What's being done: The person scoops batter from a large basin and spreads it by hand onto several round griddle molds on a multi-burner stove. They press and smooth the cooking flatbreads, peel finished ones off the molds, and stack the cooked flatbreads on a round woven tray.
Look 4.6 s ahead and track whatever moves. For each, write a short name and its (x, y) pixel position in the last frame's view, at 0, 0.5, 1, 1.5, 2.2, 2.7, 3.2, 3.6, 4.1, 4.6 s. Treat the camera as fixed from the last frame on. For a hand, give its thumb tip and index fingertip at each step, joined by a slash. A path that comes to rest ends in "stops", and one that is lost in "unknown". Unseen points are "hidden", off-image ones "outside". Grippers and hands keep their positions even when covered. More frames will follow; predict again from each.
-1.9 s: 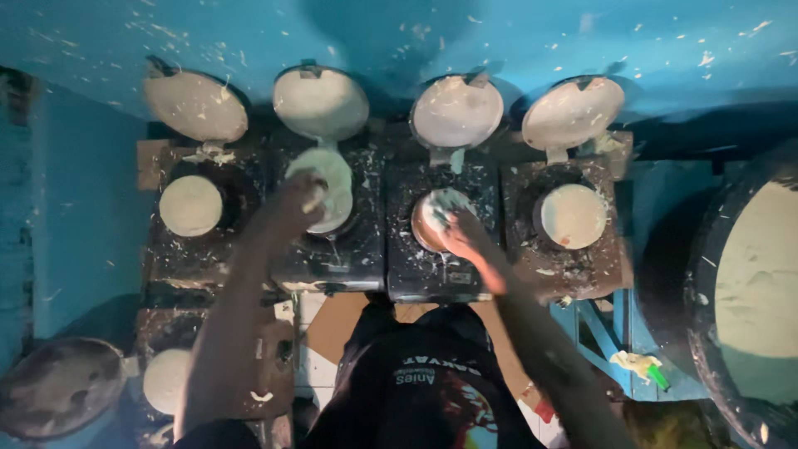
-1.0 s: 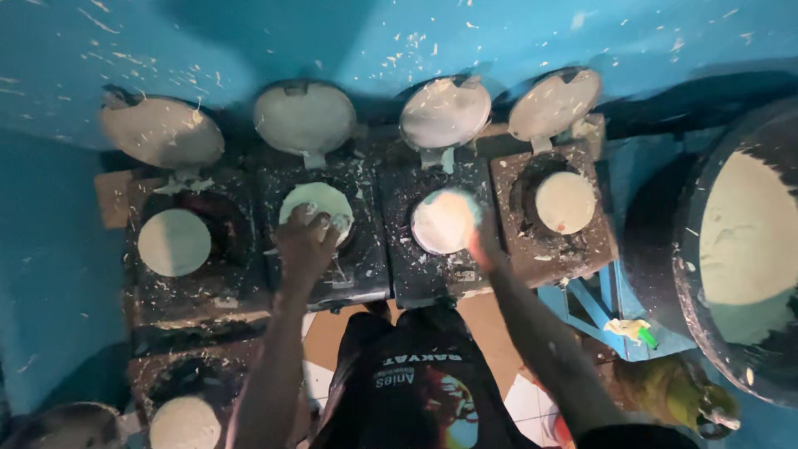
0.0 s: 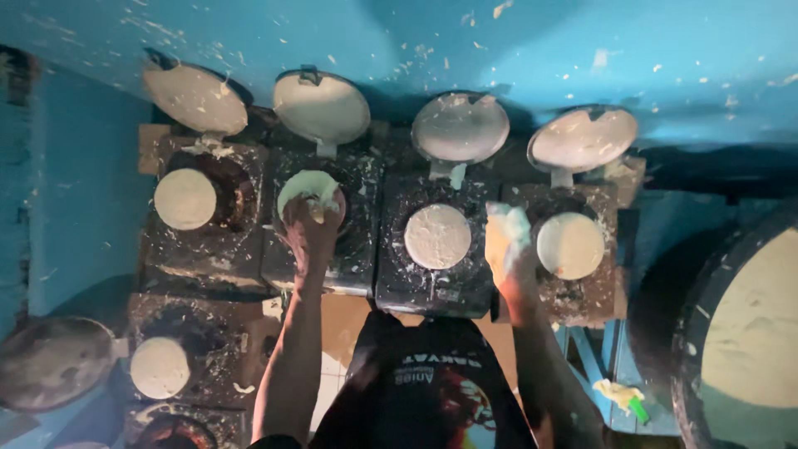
lump of sticky dough: (505, 237) (472, 218) (311, 193) (327, 200) (348, 183) (404, 157) (364, 181) (197, 191) (208, 177) (218, 156)
stack of round flatbreads: (311, 200) (297, 195) (77, 347) (128, 375) (116, 371) (116, 371) (116, 371) (116, 371) (165, 363) (157, 365)
thin round flatbread: (185, 198) (185, 198) (185, 198) (185, 198) (187, 197) (187, 195) (174, 187) (83, 331) (175, 358) (166, 362)
left hand: (335, 199)/(307, 187) (302, 213)/(290, 195) (136, 356)/(111, 339) (188, 391)/(167, 371) (210, 223)/(185, 200) (214, 204)/(191, 190) (158, 205)/(155, 191) (105, 358)/(85, 341) (194, 387)/(178, 373) (199, 376)/(167, 367)
right hand: (499, 229)/(498, 227) (480, 192)/(458, 191) (299, 214)/(307, 205) (320, 215)/(326, 194) (344, 186)/(346, 164) (401, 164)/(409, 148) (361, 177)/(365, 162) (203, 202)/(207, 188) (216, 202)/(214, 181) (217, 169)/(220, 149)

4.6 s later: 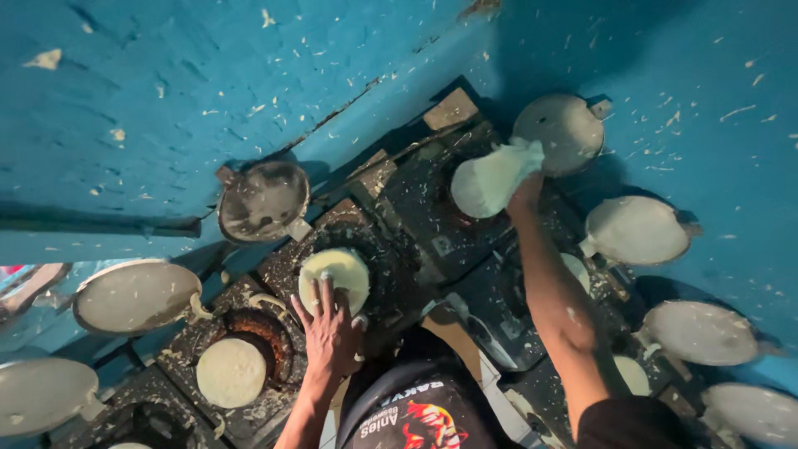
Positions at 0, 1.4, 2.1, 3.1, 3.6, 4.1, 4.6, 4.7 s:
lump of sticky dough: (501, 172) (420, 267) (406, 306) (455, 314) (465, 329) (388, 299) (343, 275) (350, 263)
stack of round flatbreads: (334, 282) (237, 312) (165, 397) (226, 370) (226, 370) (221, 370) (241, 349) (239, 352)
left hand: (361, 324)/(342, 291) (221, 349)/(217, 331) (142, 430)/(139, 394) (353, 280)/(351, 249) (363, 267)/(359, 241) (259, 370)/(238, 345) (241, 396)/(226, 371) (239, 394)/(223, 366)
right hand: (492, 180)/(504, 168) (422, 261)/(407, 254) (413, 280)/(391, 281) (469, 301)/(444, 296) (474, 308)/(449, 297) (396, 292)/(379, 281) (334, 289)/(330, 264) (347, 270)/(347, 246)

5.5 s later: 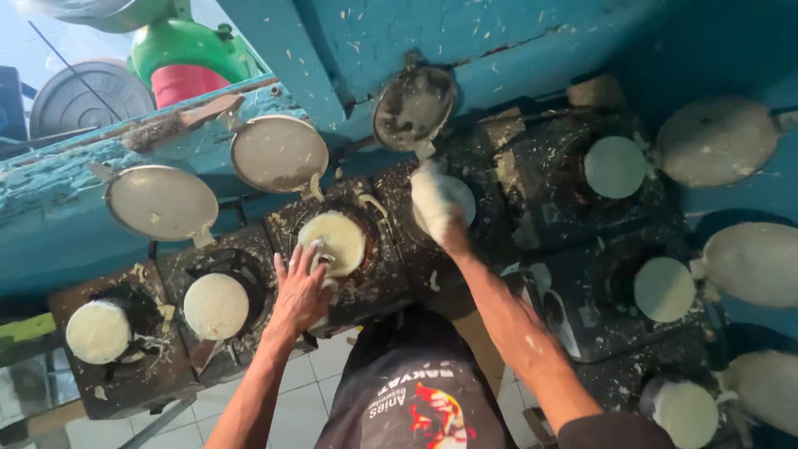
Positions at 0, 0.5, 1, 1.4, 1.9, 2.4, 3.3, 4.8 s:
lump of sticky dough: (431, 197) (484, 205) (338, 241) (344, 244) (320, 250) (335, 228) (275, 281) (233, 285)
stack of round flatbreads: (332, 243) (336, 239) (197, 256) (231, 295) (230, 295) (226, 297) (56, 298) (109, 323)
left hand: (330, 292)/(327, 266) (325, 277)/(325, 258) (195, 301)/(187, 281) (227, 339)/(226, 318) (220, 333)/(221, 311) (216, 349)/(222, 318) (59, 342)/(42, 324) (137, 358)/(115, 337)
right hand: (432, 209)/(428, 186) (502, 178)/(477, 174) (340, 252)/(327, 241) (338, 256)/(335, 228) (315, 254)/(300, 248) (326, 220)/(314, 209) (260, 269)/(259, 272) (216, 298)/(223, 278)

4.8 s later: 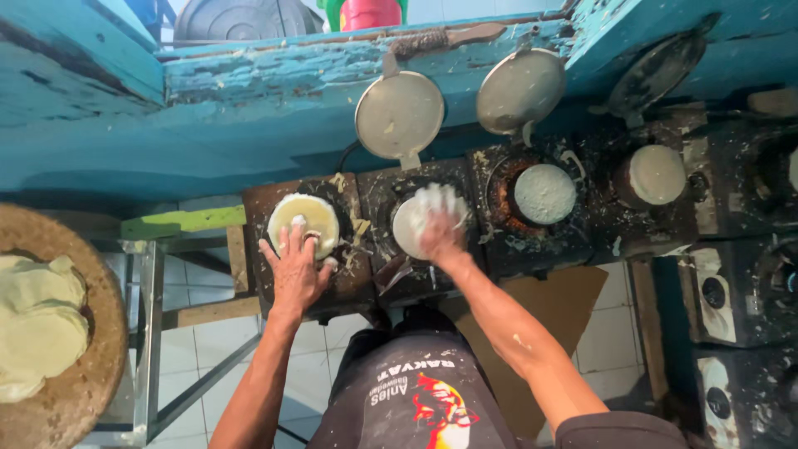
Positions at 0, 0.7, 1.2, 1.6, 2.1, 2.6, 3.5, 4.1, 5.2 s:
lump of sticky dough: (434, 212) (519, 219) (548, 341) (618, 351) (618, 286) (374, 240) (296, 220) (295, 218) (645, 430)
stack of round flatbreads: (304, 226) (303, 222) (423, 261) (548, 184) stops
left hand: (331, 265)/(314, 239) (321, 256)/(311, 236) (408, 245)/(416, 244) (543, 218)/(554, 197) (519, 246)/(542, 218) (248, 273)/(257, 251) (254, 287)/(275, 270) (283, 275)/(299, 257) (497, 358)/(508, 345)
right hand: (419, 220)/(419, 204) (546, 203)/(513, 197) (585, 318)/(546, 307) (642, 341)/(616, 321) (657, 267)/(614, 253) (376, 246)/(365, 244) (282, 229)/(283, 199) (303, 229)/(300, 197) (676, 447)/(635, 406)

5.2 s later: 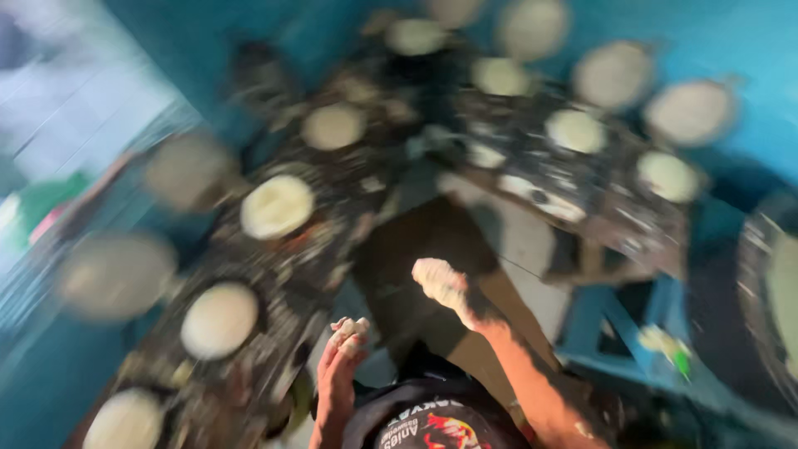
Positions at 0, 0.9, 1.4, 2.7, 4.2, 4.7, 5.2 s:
lump of sticky dough: (438, 279) outside (741, 340) outside outside outside outside
thin round flatbread: (668, 176) (668, 176) (668, 176) (668, 176) (661, 188) stops
left hand: (348, 344)/(353, 326) (694, 289)/(703, 293) (771, 321)/(790, 320) (792, 317)/outside (645, 220)/(653, 185) (643, 214)/(654, 196) (654, 226)/(658, 199)
right hand: (455, 268)/(422, 272) outside (721, 328)/(721, 329) outside outside outside outside

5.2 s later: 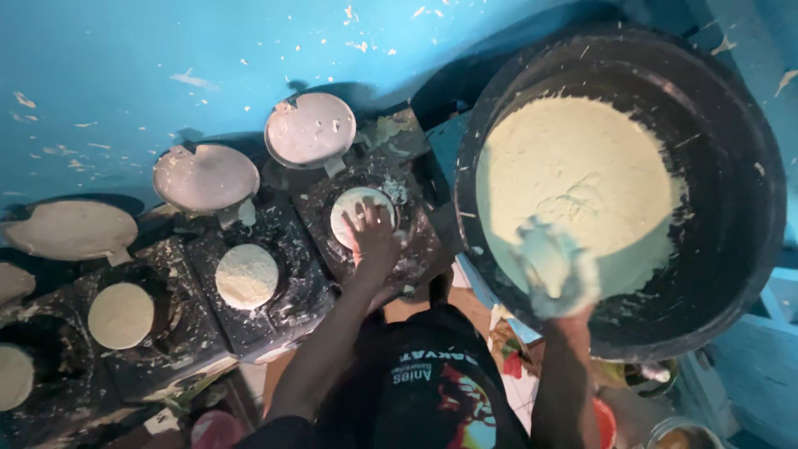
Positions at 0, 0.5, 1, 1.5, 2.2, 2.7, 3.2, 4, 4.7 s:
lump of sticky dough: (549, 262) (554, 263) (405, 213) (367, 206) (343, 243) (336, 233) (395, 231) (345, 262) (269, 261)
thin round flatbread: (363, 217) (360, 215) (205, 244) (245, 272) (245, 271) (247, 273) (244, 273) (207, 265) (126, 311)
left hand: (396, 235)/(375, 206) (384, 234)/(365, 215) (230, 276)/(216, 259) (269, 298)/(258, 278) (276, 287)/(252, 270) (273, 287)/(252, 275) (281, 273)/(246, 264) (203, 278)/(192, 268) (154, 339)/(140, 317)
right hand: (591, 264)/(553, 244) (588, 241)/(555, 225) (412, 189)/(395, 188) (351, 220)/(354, 196) (330, 268)/(320, 250) (318, 257)/(311, 229) (384, 219)/(384, 200) (349, 239)/(340, 241) (262, 286)/(265, 271)

